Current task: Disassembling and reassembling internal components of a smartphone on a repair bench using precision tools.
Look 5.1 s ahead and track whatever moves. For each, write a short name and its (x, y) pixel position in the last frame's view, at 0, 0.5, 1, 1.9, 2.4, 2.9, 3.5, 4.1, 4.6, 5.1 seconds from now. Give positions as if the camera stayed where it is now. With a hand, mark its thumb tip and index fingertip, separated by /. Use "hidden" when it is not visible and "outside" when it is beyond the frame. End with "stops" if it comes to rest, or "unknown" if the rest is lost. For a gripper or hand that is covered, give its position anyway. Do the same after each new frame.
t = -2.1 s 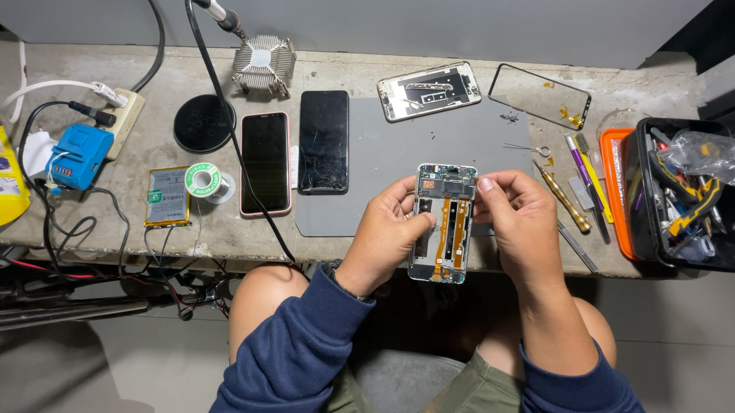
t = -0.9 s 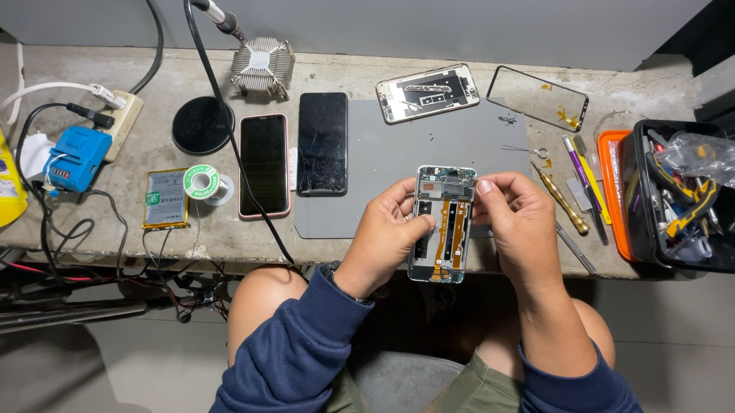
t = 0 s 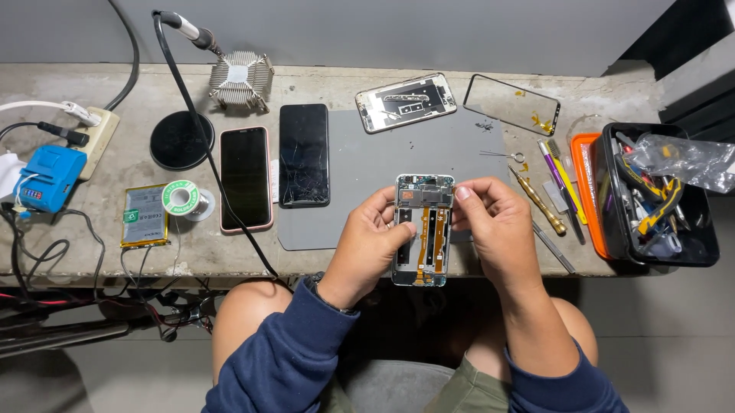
white smartphone with exposed internals: (423, 231) (423, 230) (423, 231) (427, 231) (428, 233) (428, 232) (429, 234) (427, 233) (426, 235) (418, 248)

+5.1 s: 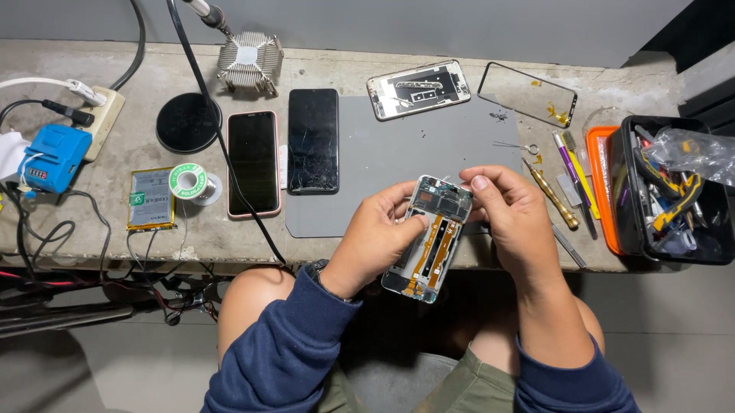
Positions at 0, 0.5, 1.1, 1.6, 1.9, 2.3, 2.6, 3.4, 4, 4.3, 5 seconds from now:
left hand: (428, 220)/(434, 180) (432, 224)/(438, 185) (432, 224)/(437, 187) (433, 224)/(438, 187) (434, 225)/(439, 188) (438, 224)/(439, 196) (430, 206)/(432, 200) (429, 206)/(432, 205) (431, 209)/(438, 204) (432, 208)/(440, 205) (425, 208)/(431, 205)
right hand: (476, 176)/(467, 172) (461, 187)/(456, 179) (457, 190)/(453, 179) (457, 191)/(451, 180) (457, 191)/(451, 178) (454, 191)/(447, 180) (447, 198)/(440, 186) stops

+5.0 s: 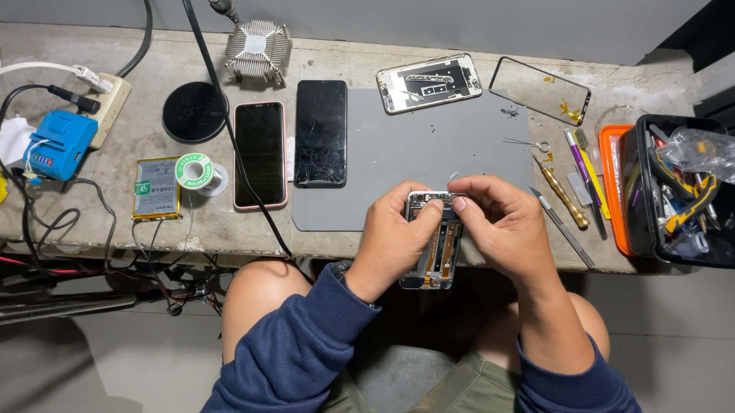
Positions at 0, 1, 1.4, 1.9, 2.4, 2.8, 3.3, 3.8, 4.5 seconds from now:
white smartphone with exposed internals: (433, 240) (432, 242) (431, 239) (432, 241) (431, 240) (433, 236) (418, 214) stops
left hand: (434, 204)/(440, 202) (432, 207)/(440, 205) (430, 204)/(439, 202) (432, 205)/(440, 203) (433, 205)/(440, 202) (425, 192)/(431, 189) (415, 175)/(412, 160) (407, 174)/(404, 168) (415, 178)/(410, 166)
right hand: (457, 199)/(449, 184) (454, 205)/(449, 191) (451, 201)/(447, 182) (451, 204)/(449, 187) (451, 203)/(449, 187) (457, 188)/(454, 175) (437, 208)/(436, 186) stops

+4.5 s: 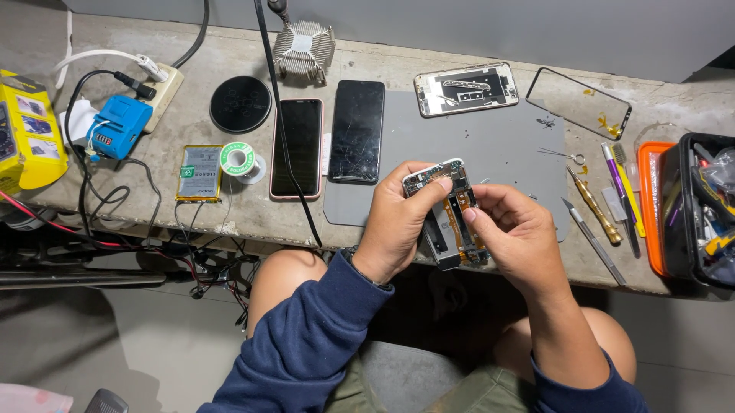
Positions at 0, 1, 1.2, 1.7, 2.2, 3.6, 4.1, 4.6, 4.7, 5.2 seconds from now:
white smartphone with exposed internals: (444, 215) (441, 217) (450, 211) (446, 203) (451, 216) (457, 237) stops
left hand: (448, 179)/(443, 168) (439, 179)/(438, 167) (449, 175)/(443, 157) (444, 172)/(453, 159) (440, 174)/(488, 195) (461, 193)/(497, 231) (464, 196)/(497, 233) (471, 198)/(496, 233) (473, 200)/(497, 234) (477, 199)/(496, 234)
right hand: (464, 211)/(465, 189) (458, 214)/(459, 192) (467, 207)/(470, 185) (463, 216)/(462, 189) (504, 192)/(508, 169) (513, 187)/(499, 197) (511, 190)/(501, 199) (514, 186)/(500, 188) stops

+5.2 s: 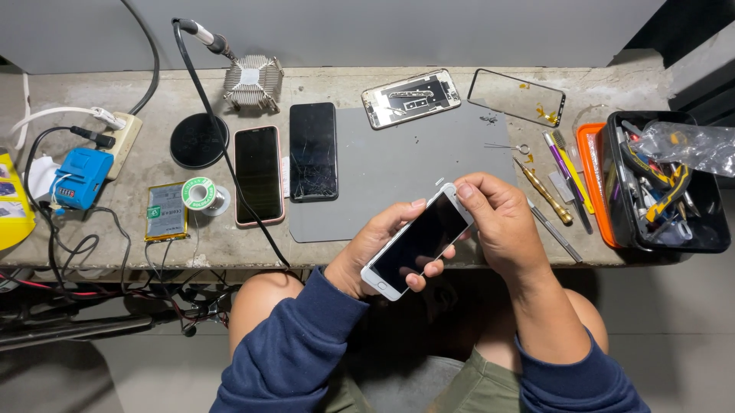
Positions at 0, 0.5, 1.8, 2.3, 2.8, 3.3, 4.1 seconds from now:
white smartphone with exposed internals: (419, 241) (427, 237) (382, 196) (382, 198) (382, 194) (380, 193) (375, 188)
left hand: (427, 202)/(450, 232) (429, 196)/(453, 230) (368, 172)/(398, 183) (371, 168)/(390, 170) (363, 172)/(402, 177) (351, 163)/(408, 164) (342, 158)/(394, 157)
right hand: (461, 185)/(450, 191) (469, 180)/(456, 184) (379, 244)/(382, 241) (383, 246)/(384, 238) (383, 238)/(381, 233) (378, 247)/(378, 240) (436, 199)/(432, 192)

